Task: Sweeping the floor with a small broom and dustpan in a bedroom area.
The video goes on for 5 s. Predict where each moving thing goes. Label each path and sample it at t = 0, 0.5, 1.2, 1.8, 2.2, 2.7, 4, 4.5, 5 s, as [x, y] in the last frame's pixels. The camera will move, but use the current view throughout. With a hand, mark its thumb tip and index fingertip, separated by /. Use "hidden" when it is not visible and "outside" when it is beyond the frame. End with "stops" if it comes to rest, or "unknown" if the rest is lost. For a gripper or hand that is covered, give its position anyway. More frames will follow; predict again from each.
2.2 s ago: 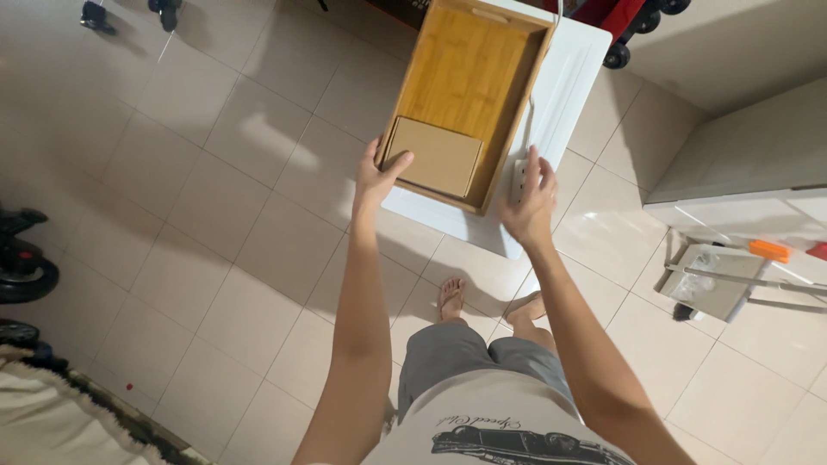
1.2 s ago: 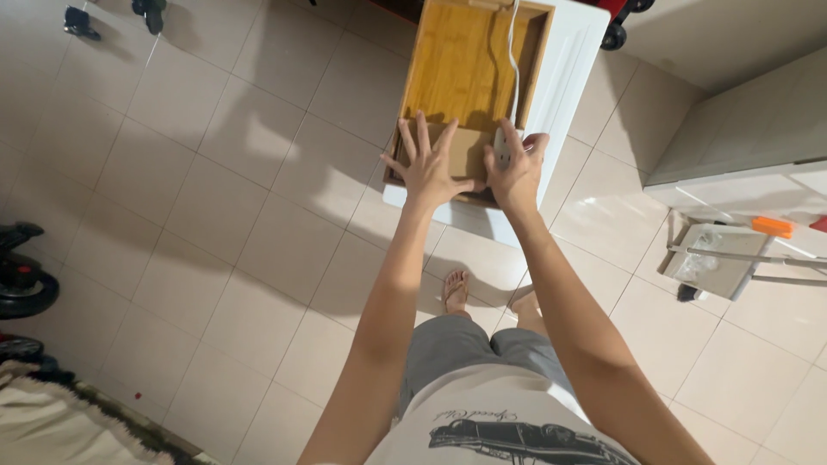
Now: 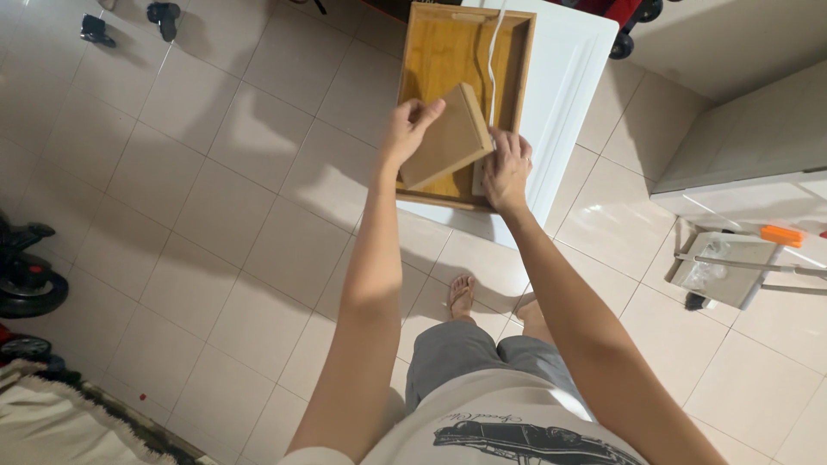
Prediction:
bamboo tray: [463, 103] [463, 103] [463, 103] [598, 164] [682, 152] [707, 146] outside outside outside
small cardboard box: [447, 137] [452, 134] [455, 154] [588, 207] [679, 187] [697, 188] outside outside outside
white power strip: [485, 174] [489, 180] [503, 179] [661, 199] [764, 164] [785, 161] outside outside outside
white drawer cabinet: [549, 116] [549, 116] [563, 122] [654, 130] [722, 137] [721, 149] [818, 109] [826, 65] outside
left hand: [439, 102]/[431, 119] [435, 122]/[422, 105] [385, 145]/[404, 161] [517, 202]/[539, 222] [528, 130]/[510, 111] [548, 99]/[534, 107] [655, 68]/[633, 79] [663, 42]/[645, 69] [665, 10]/outside
right hand: [491, 154]/[491, 128] [503, 163]/[493, 149] [541, 217]/[564, 200] [708, 214]/[724, 206] [743, 237]/[742, 231] [765, 235]/[757, 235] outside outside/[787, 179] outside

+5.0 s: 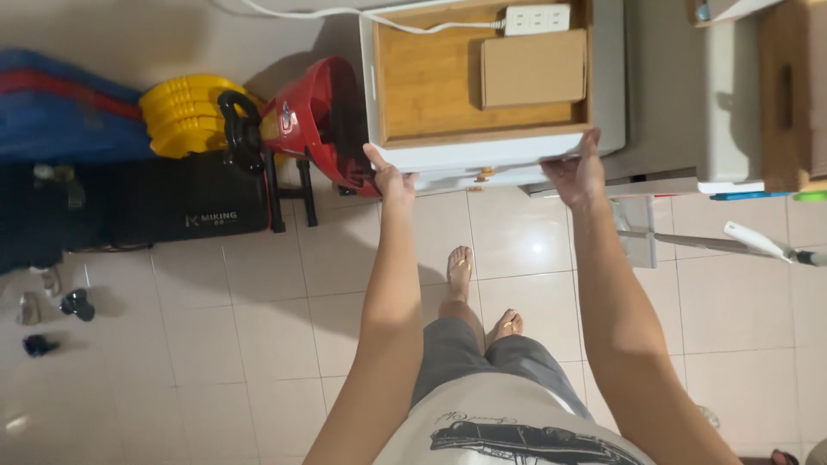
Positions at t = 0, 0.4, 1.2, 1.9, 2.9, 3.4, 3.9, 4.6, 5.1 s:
bamboo tray: [481, 67] [477, 24] [469, 2] [469, 2] [469, 2] [469, 2] [469, 2] [469, 2] hidden
small cardboard box: [532, 70] [527, 16] [541, 2] [541, 2] [541, 2] [541, 2] [541, 2] hidden hidden
white power strip: [536, 19] outside outside outside outside outside hidden hidden hidden
white drawer cabinet: [491, 110] [486, 78] [473, 100] stops
long-handled broom: [724, 245] [724, 245] [724, 245] [657, 229] [620, 343] [502, 368] outside [398, 369] [394, 425]
white long-handled dustpan: [633, 232] [633, 232] [633, 232] [617, 197] [595, 242] [548, 264] [501, 305] [386, 295] [347, 299]
left hand: [387, 164]/[367, 150] [380, 121]/[368, 113] [404, 148]/[412, 153] [710, 254]/[723, 243] [578, 259]/[581, 251] [507, 296]/[509, 287] [382, 382]/[382, 371] [230, 353]/[232, 344] [177, 358]/[183, 353]
right hand: [599, 131]/[565, 143] [594, 76]/[566, 96] [586, 189]/[565, 187] [773, 248]/[752, 245] [596, 408]/[604, 402] [446, 452]/[466, 444] outside [308, 451]/[322, 448] outside

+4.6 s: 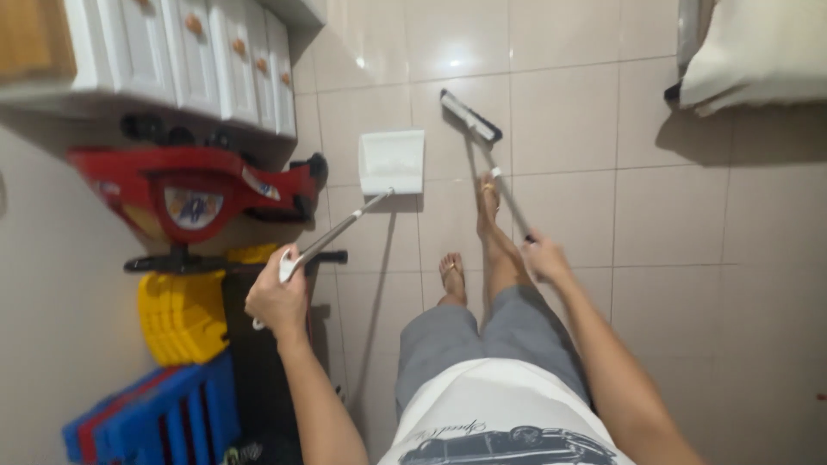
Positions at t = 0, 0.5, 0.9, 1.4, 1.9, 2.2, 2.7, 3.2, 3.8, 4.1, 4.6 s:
long-handled broom: [495, 169] [553, 195] [389, 211] [402, 230] [368, 256] [355, 264] [363, 258] [370, 269] [411, 250] [360, 284] [357, 301]
white long-handled dustpan: [392, 164] [389, 234] [352, 282] [354, 293] [367, 289] [353, 291] [358, 293] [360, 296] [352, 300] [329, 322] [347, 338]
left hand: [296, 248]/[288, 246] [315, 317]/[313, 312] [313, 382]/[308, 378] [315, 402]/[309, 396] [319, 401]/[314, 395] [322, 404]/[318, 400] [321, 404]/[317, 402] [316, 406]/[311, 408] [319, 402]/[316, 404] [306, 428]/[301, 428] [365, 455]/[363, 451]
right hand: [525, 244]/[529, 231] [553, 253]/[555, 250] [456, 265]/[451, 250] [455, 266]/[454, 258] [431, 282]/[428, 276] [429, 300]/[425, 286] [432, 281]/[430, 279] [437, 311]/[430, 301] [487, 298]/[485, 276] [458, 302]/[453, 280] [453, 280]/[447, 266]

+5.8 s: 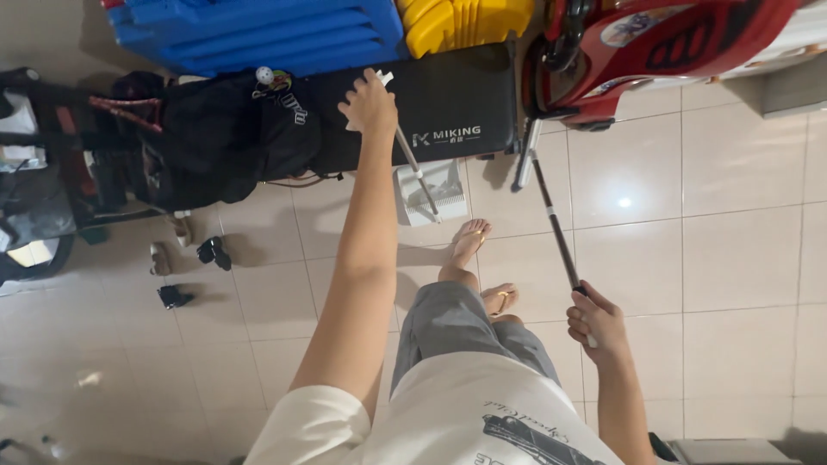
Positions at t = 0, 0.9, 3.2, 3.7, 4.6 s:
long-handled broom: [549, 207] [635, 240] hidden [655, 271] [574, 131]
white long-handled dustpan: [429, 192] [452, 193] stops
red ride-on toy car: [646, 54] [726, 3] outside outside [739, 245]
left hand: [391, 97]/[370, 78] [669, 26]/outside outside outside [433, 93]/[420, 65]
right hand: [574, 297]/[573, 283] [612, 344]/[617, 334] unknown

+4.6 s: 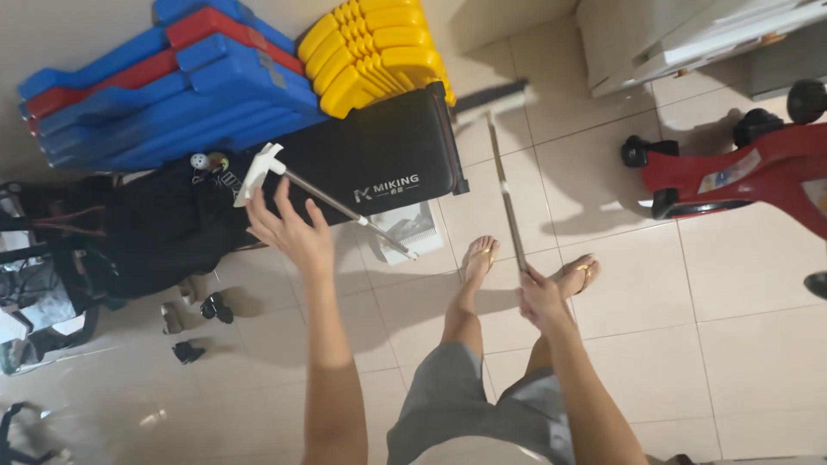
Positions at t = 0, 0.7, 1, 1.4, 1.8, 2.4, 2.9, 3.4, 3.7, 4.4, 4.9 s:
long-handled broom: [504, 185] [534, 156] [544, 294] [539, 336] [530, 313] [527, 382] [547, 431] outside [500, 449] outside outside
white long-handled dustpan: [406, 234] [407, 237] [409, 239] [412, 251] [426, 257] [451, 291] [476, 301] [481, 318] [474, 325] [484, 361] [515, 366]
left hand: [311, 201]/[287, 181] [297, 197]/[278, 195] [323, 279]/[312, 274] [319, 378]/[305, 370] [308, 395]/[296, 387] [340, 404]/[339, 387] [377, 432]/[381, 418] [393, 446]/[407, 439] outside/[390, 460] outside outside
right hand: [523, 275]/[522, 264] [545, 235]/[541, 235] [544, 394]/[545, 381] [526, 430]/[529, 414] [506, 390]/[508, 380] [463, 451]/[477, 438] outside/[492, 456] outside outside outside outside

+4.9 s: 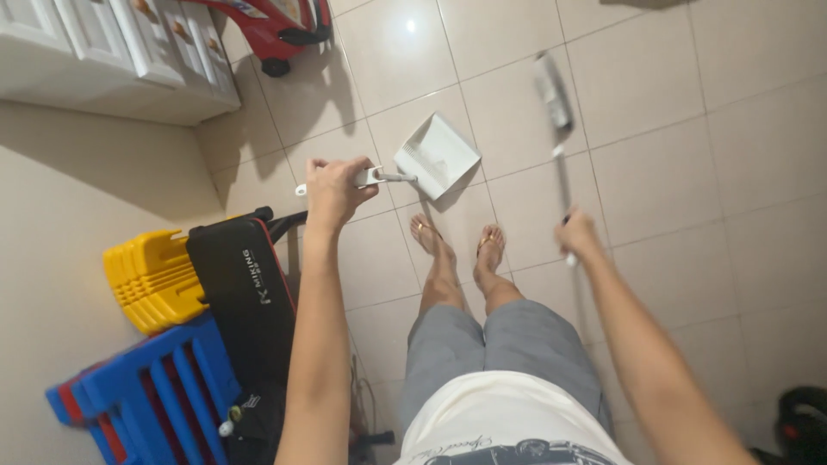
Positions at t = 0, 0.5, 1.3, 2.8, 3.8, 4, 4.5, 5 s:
long-handled broom: [560, 150] [520, 162] [398, 90] [656, 143] outside outside outside outside
white long-handled dustpan: [437, 156] [406, 156] [283, 161] [451, 113] outside outside outside outside
left hand: [377, 186]/[369, 171] [365, 177]/[358, 165] [239, 214]/[233, 207] [353, 163]/[341, 151] outside outside outside outside
right hand: [561, 228]/[563, 220] [537, 249]/[547, 223] [437, 151]/[448, 128] [646, 232]/[658, 219] outside outside outside outside

